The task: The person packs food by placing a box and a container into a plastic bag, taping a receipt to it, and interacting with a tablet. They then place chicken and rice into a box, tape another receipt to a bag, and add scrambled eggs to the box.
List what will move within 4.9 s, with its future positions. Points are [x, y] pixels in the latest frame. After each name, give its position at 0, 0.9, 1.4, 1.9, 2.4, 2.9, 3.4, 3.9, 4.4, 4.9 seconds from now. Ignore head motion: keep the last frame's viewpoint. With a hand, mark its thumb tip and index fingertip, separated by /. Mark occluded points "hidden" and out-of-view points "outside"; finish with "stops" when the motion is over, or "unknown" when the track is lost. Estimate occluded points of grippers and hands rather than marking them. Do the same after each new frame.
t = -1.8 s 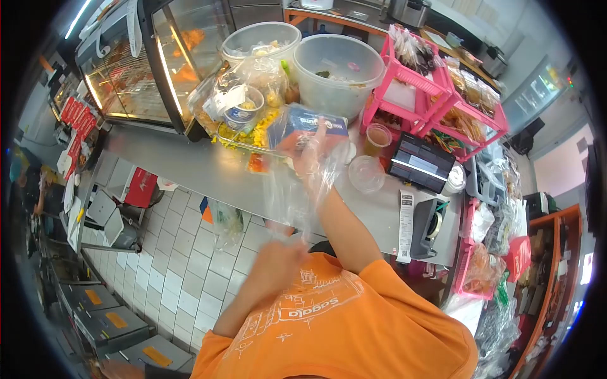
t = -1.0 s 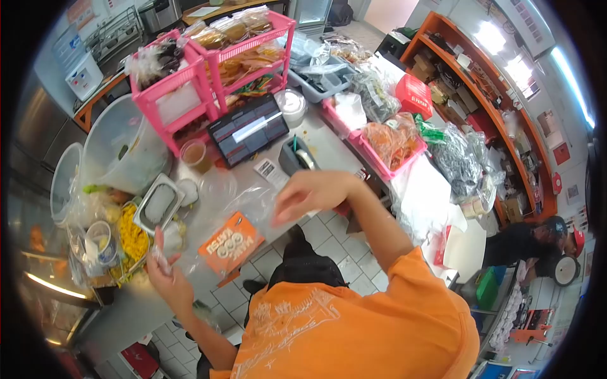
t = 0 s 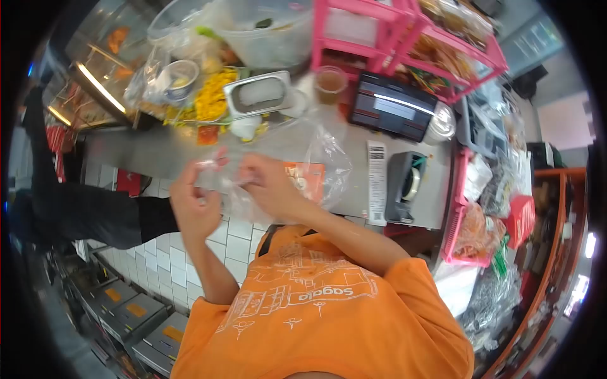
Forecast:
orange and blue food box: [302, 182] [289, 172] [300, 177] [287, 157] [251, 181] [278, 200] [279, 189] [291, 180] [287, 176] [285, 170]
clear plastic bag: [280, 173] [270, 173] [270, 186] [252, 154] [242, 172] [267, 182] [269, 176] [285, 171] [283, 169] [282, 177]
left hand: [208, 193]/[213, 164] [270, 199]/[267, 178] [269, 176]/[283, 164] [255, 175]/[254, 163] [244, 176]/[240, 165] [253, 176]/[252, 174] [258, 177]/[257, 169] [284, 166]/[275, 158] [279, 156]/[265, 157] [279, 185]/[288, 177]
right hand: [241, 183]/[245, 176] [280, 215]/[268, 182] [270, 194]/[262, 171] [290, 183]/[309, 136] [271, 201]/[239, 180] [264, 98]/[264, 94] [255, 84]/[254, 84] [262, 85]/[261, 85] [256, 72]/[259, 70] [281, 167]/[280, 164]

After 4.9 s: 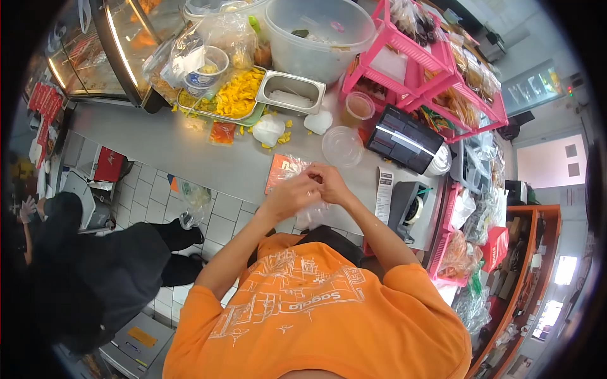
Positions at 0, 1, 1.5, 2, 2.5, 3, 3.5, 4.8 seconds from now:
orange and blue food box: [288, 175] [288, 175] [288, 175] [288, 175] [288, 175] [288, 175] [288, 175] [322, 193]
clear plastic bag: [302, 189] [301, 175] [304, 175] [304, 176] [304, 176] [304, 175] [305, 178] [308, 169]
white printed receipt: [384, 193] [384, 193] [384, 193] [384, 193] [384, 193] [384, 193] [387, 209] [314, 189]
left hand: [309, 198]/[321, 192] [311, 179]/[312, 173] [308, 180]/[308, 175] [308, 180]/[307, 175] [308, 180]/[307, 176] [310, 183]/[311, 176] [387, 194]/[382, 186] [292, 177]/[306, 174]
right hand: [307, 181]/[305, 177] [317, 178]/[320, 173] [313, 179]/[315, 174] [314, 178]/[315, 173] [316, 177]/[317, 172] [326, 176]/[328, 176] [412, 235]/[403, 240] [339, 198]/[353, 197]

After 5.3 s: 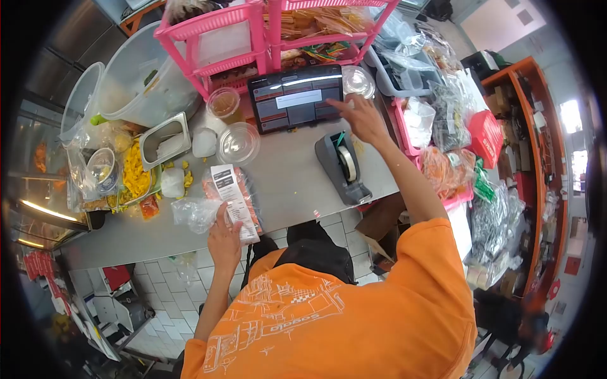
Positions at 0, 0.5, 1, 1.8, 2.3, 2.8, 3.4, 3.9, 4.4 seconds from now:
orange and blue food box: [234, 202] [239, 199] [236, 200] [233, 209] [237, 208] [237, 208] [232, 206] [233, 207] [449, 238]
clear plastic bag: [213, 207] [220, 201] [216, 201] [211, 203] [214, 202] [214, 199] [215, 202] [224, 204] [450, 232]
white printed receipt: [234, 203] [244, 205] [245, 205] [243, 215] [243, 214] [242, 213] [238, 216] [236, 209] hidden
left hand: [239, 223]/[227, 204] [250, 233]/[238, 189] [251, 227]/[240, 198] [244, 233]/[238, 202] [245, 232]/[238, 201] [243, 229]/[236, 199] [242, 234]/[228, 201] [238, 226]/[221, 206] [347, 267]/[349, 254]
right hand: [346, 113]/[334, 100] [340, 112]/[328, 100] [375, 121]/[375, 115] [373, 201]/[375, 203] [390, 205]/[383, 200] [376, 221]/[386, 221] [257, 214]/[267, 213] [248, 237]/[257, 199] [438, 263]/[450, 257]

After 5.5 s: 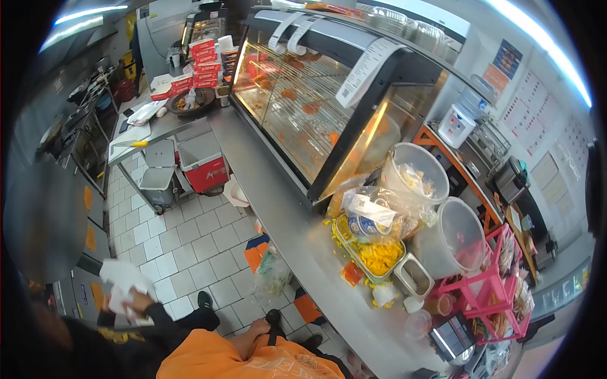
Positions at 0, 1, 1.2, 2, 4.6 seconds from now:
left hand: [270, 326]/[267, 326] [234, 369]/[231, 366] [208, 347]/[207, 344] [260, 120]/[258, 105] [245, 95]/[246, 88]
right hand: [355, 357]/[355, 351] [338, 359]/[338, 357] [313, 354]/[315, 352] [269, 44]/[268, 38] [316, 35]/[322, 27]

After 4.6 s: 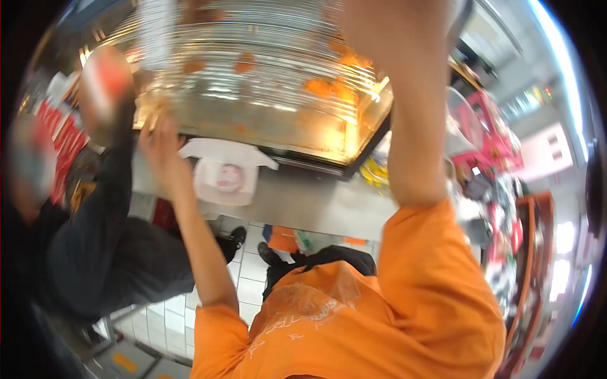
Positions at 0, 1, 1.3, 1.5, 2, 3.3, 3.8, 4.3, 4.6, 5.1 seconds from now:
plastic bag holding a round food tub: hidden [445, 138] [503, 174] [503, 206] [489, 228] [458, 200] stops
left hand: [173, 132]/[158, 119] [413, 221]/[411, 215] [425, 200]/[418, 190] [411, 228]/[406, 223] [412, 249]/[410, 239] [451, 213]/[453, 200] [384, 273]/[380, 267] [357, 245]/[356, 238] [364, 219]/[366, 208] [358, 209]/[358, 207]
right hand: outside [469, 107]/[458, 114] [531, 147]/[524, 154] [535, 182]/[529, 187] [507, 215]/[499, 219] [462, 204]/[457, 200] [470, 220]/[465, 217] [442, 142]/[439, 141] [426, 166]/[424, 167] [403, 177]/[408, 180]

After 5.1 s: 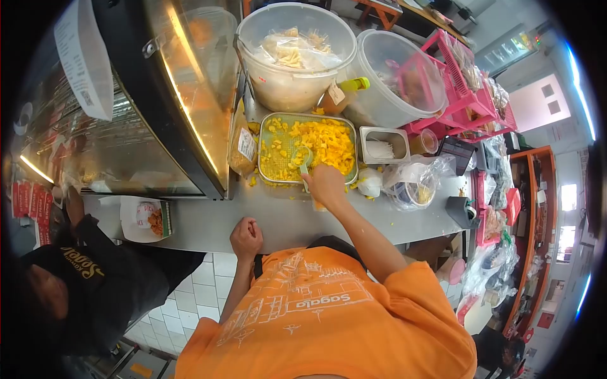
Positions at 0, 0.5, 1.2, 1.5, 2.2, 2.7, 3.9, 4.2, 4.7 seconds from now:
pale green serving spoon: [305, 167] [309, 136] [291, 165] [303, 165] [303, 165] [303, 165] hidden hidden hidden
left hand: [255, 224]/[254, 222] [271, 186]/[280, 194] [282, 187]/[290, 200] [264, 260]/[267, 276] [320, 350]/[321, 348] [323, 358]/[324, 354] [250, 371]/[251, 368] outside/[206, 378] [139, 373]/[140, 370]
right hand: [306, 176]/[318, 178] [310, 148]/[312, 149] [296, 175]/[297, 171] [293, 205]/[299, 178] [289, 316]/[276, 307] [273, 350]/[262, 344] [201, 318]/[204, 312] [143, 358]/[138, 349] [92, 337]/[92, 332]

